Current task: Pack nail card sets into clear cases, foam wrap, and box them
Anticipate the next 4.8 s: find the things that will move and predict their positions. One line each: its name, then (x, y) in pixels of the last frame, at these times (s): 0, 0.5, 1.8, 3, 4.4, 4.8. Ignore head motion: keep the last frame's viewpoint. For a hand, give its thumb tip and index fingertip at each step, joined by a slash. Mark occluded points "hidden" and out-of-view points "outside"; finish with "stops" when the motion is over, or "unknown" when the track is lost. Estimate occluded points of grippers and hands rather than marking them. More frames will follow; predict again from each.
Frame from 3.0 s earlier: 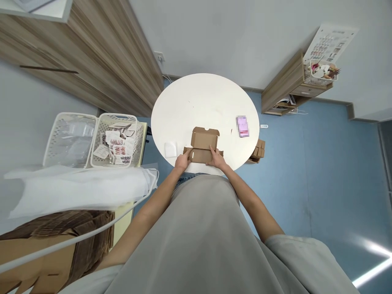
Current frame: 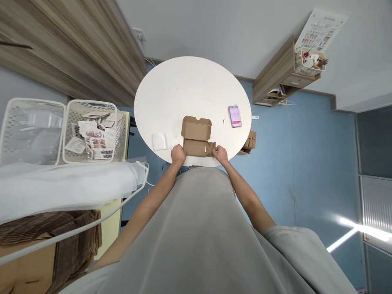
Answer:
white foam-wrapped case: (159, 141) (159, 141) (159, 142) (192, 133) (196, 147) (197, 144)
left hand: (183, 151)/(183, 151) (184, 152)/(183, 151) (161, 144)/(153, 145) (188, 134)/(179, 134) (191, 147)/(190, 145) (182, 130)/(176, 124)
right hand: (214, 150)/(214, 151) (204, 147)/(205, 149) (209, 150)/(211, 154) (196, 132)/(202, 138) (200, 146)/(201, 148) (208, 131)/(210, 131)

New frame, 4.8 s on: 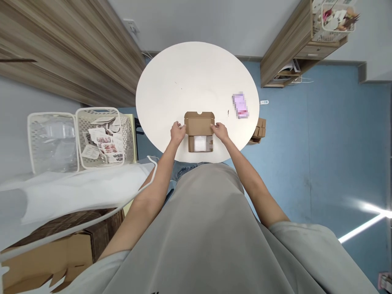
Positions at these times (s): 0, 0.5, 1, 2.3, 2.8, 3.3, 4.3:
small brown cardboard mailer box: (200, 133) (200, 130) (202, 135) (202, 140) (203, 140) (205, 139) (204, 136)
left hand: (186, 126)/(179, 120) (190, 124)/(184, 115) (191, 137)/(191, 128) (193, 152)/(195, 145) unknown
right hand: (212, 124)/(215, 123) (210, 121)/(216, 115) (213, 137)/(210, 129) (215, 149)/(214, 147) (214, 146)/(213, 142) (215, 138)/(215, 132) (214, 130)/(213, 128)

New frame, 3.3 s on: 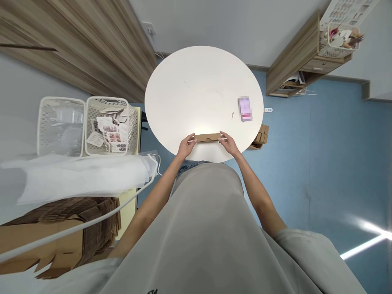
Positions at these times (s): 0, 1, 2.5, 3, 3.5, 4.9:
small brown cardboard mailer box: (208, 138) (207, 135) (241, 178) (262, 158) (263, 137) (254, 134)
left hand: (198, 139)/(195, 134) (197, 134)/(196, 133) (229, 177)/(230, 172) (256, 161)/(251, 155) unknown
right hand: (218, 137)/(219, 132) (218, 130)/(216, 128) (249, 188)/(250, 185) (267, 163)/(268, 162) (261, 143)/(263, 143) (251, 138)/(253, 138)

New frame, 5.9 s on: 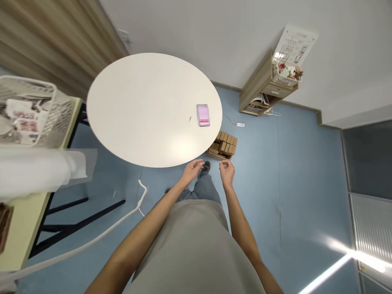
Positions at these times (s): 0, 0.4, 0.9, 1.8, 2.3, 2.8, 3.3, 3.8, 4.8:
card of teal press-on nails: hidden hidden hidden hidden outside outside outside outside (20, 116)
left hand: (203, 163)/(204, 161) (149, 176)/(155, 170) (51, 188)/(70, 178) outside outside outside/(11, 140) outside/(11, 140) outside/(14, 116) outside/(31, 117)
right hand: (220, 161)/(220, 163) (179, 175)/(185, 176) (97, 166)/(108, 165) outside outside outside outside/(10, 132) outside/(1, 105) (9, 105)/(37, 114)

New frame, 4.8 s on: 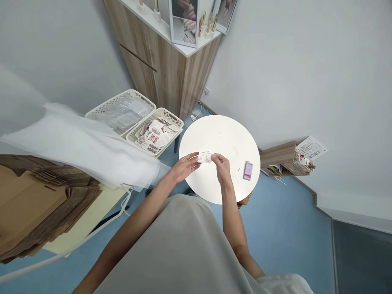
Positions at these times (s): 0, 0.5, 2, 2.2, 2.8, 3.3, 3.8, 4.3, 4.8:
card of teal press-on nails: (205, 157) (201, 154) (199, 160) (201, 161) (207, 167) (208, 169) (212, 170) (197, 168) (190, 164)
left hand: (199, 158)/(200, 154) (198, 157)/(200, 154) (195, 158)/(196, 155) (197, 160)/(198, 156) (207, 166)/(203, 164) (215, 163)/(209, 170) (223, 165)/(216, 170) (208, 167)/(200, 164) (190, 159)/(186, 155)
right hand: (212, 155)/(209, 157) (206, 152)/(205, 153) (206, 161)/(205, 161) (209, 162)/(207, 163) (217, 163)/(214, 162) (220, 168)/(218, 174) (223, 168)/(220, 176) (205, 170)/(203, 172) (197, 168)/(199, 169)

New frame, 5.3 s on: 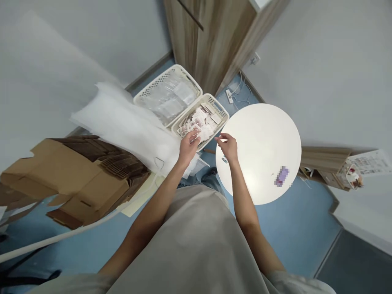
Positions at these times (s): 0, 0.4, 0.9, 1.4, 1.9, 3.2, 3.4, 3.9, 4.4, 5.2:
card of teal press-on nails: (225, 159) (225, 159) (225, 159) (225, 159) (225, 159) (225, 159) (225, 159) (225, 159) (226, 158) (236, 158)
clear hinged plastic case: hidden hidden (174, 109) (193, 131) (255, 170) (257, 189) (256, 187) (245, 179) (219, 165) (225, 164)
left hand: (201, 137)/(199, 131) (169, 121)/(165, 115) (161, 128)/(158, 123) (188, 137)/(186, 126) (258, 178)/(256, 162) (259, 199)/(260, 181) (254, 194)/(256, 176) (240, 185)/(243, 167) (217, 173)/(216, 160) (219, 162)/(222, 160)
right hand: (215, 137)/(218, 135) (171, 111)/(178, 106) (167, 112)/(176, 105) (187, 137)/(197, 129) (251, 178)/(255, 172) (255, 199)/(253, 183) (259, 197)/(254, 182) (255, 178)/(250, 176) (230, 160)/(233, 157) (241, 160)/(241, 160)

